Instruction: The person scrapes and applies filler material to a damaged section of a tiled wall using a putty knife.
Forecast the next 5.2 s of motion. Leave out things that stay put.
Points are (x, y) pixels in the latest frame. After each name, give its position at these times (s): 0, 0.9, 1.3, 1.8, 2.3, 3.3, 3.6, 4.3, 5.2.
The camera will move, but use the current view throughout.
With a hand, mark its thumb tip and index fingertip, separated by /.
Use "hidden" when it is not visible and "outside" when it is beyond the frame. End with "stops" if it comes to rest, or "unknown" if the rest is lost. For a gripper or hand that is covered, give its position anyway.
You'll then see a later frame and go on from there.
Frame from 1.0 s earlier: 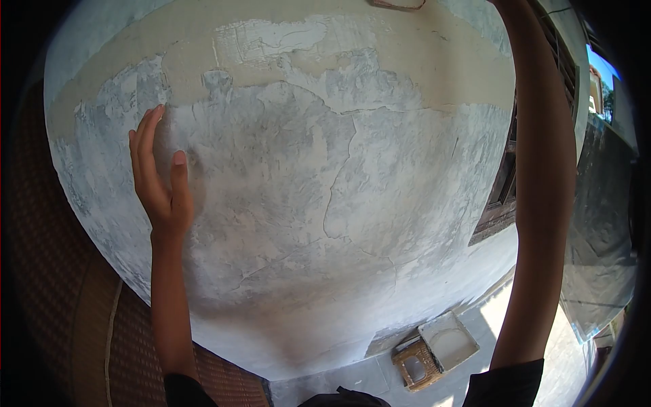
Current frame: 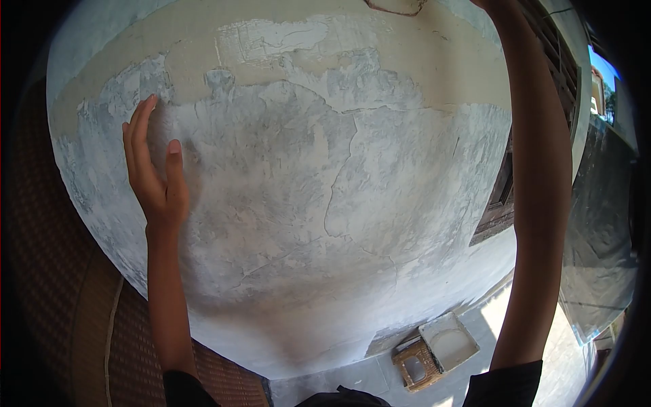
red plastic putty scraper: hidden (401, 7) (400, 5) (410, 7) (408, 12) (401, 12) (427, 9) (241, 48) (344, 41)

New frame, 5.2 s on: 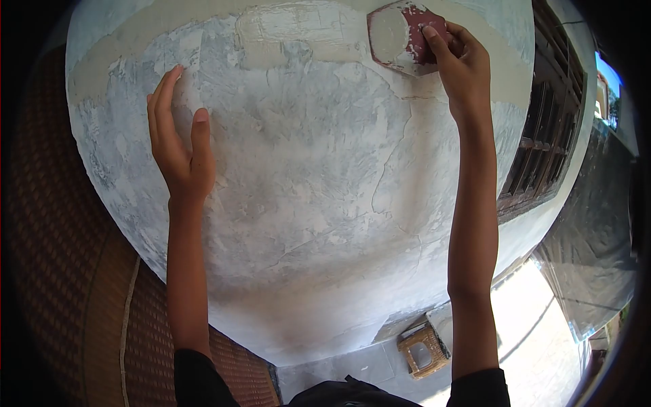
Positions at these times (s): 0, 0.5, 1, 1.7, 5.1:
red plastic putty scraper: (405, 37) (444, 49) (466, 58) (290, 32) hidden
left hand: (201, 104)/(179, 68) (194, 109)/(173, 72) (188, 112)/(167, 76) (142, 123)/(123, 89) unknown
right hand: (428, 28)/(433, 24) (457, 40)/(458, 36) (481, 52)/(481, 50) (305, 11)/(327, 3) unknown

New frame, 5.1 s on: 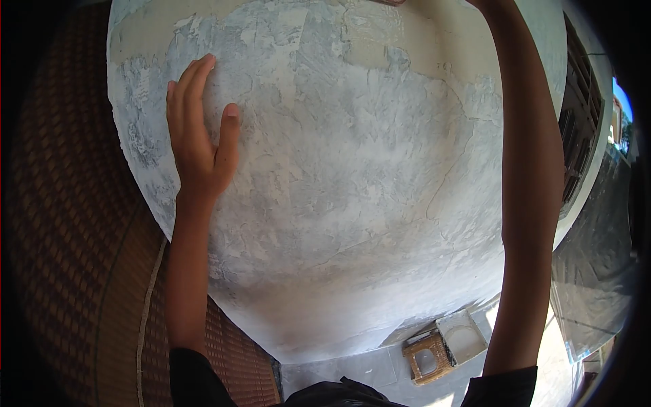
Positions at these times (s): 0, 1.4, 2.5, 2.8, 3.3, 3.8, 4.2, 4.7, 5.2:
red plastic putty scraper: hidden (450, 40) (395, 38) (476, 63) (493, 84) (433, 50) (511, 73) (522, 93) (511, 88)

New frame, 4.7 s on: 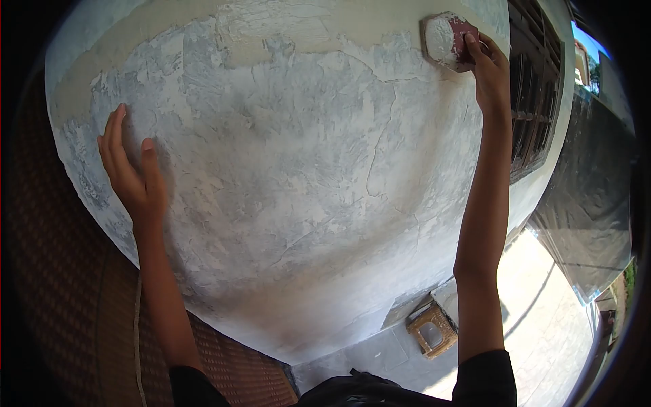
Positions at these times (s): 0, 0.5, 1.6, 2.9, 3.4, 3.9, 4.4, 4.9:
red plastic putty scraper: (451, 41) (436, 38) (273, 18) (493, 201) (504, 272) (476, 296) (458, 308) (456, 308)
left hand: (142, 135)/(122, 107) (144, 135)/(122, 106) (143, 139)/(122, 108) (413, 199)/(413, 169) (461, 248)/(466, 233) (455, 281)/(457, 273) (445, 300)/(447, 295) (443, 306)/(445, 301)
right hand: (462, 32)/(458, 27) (448, 26)/(447, 20) outside (504, 202)/(500, 199) (512, 271)/(509, 269) (481, 292)/(482, 292) (461, 307)/(462, 305) (459, 309)/(459, 307)

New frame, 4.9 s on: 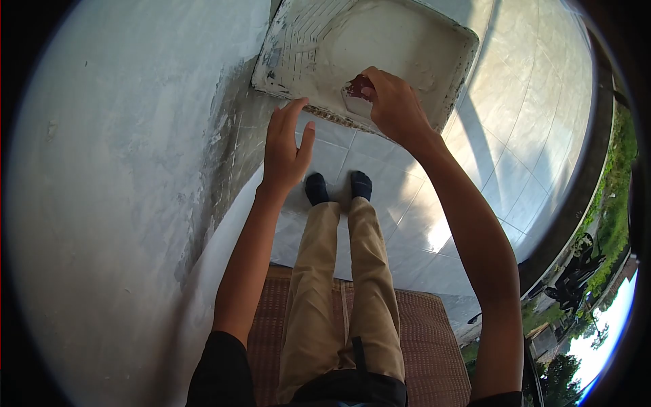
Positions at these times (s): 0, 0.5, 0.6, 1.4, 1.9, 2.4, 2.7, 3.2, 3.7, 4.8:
red plastic putty scraper: (359, 93) (360, 92) (362, 92) (378, 87) (394, 84) hidden hidden hidden hidden hidden
left hand: (310, 124)/(306, 100) (312, 128)/(306, 102) (312, 129)/(306, 101) (310, 132)/(303, 100) (268, 172)/(229, 99) unknown
right hand: (370, 90)/(366, 82) (368, 90)/(367, 82) (367, 88)/(367, 80) (379, 74)/(375, 74) (406, 70)/(381, 67) unknown

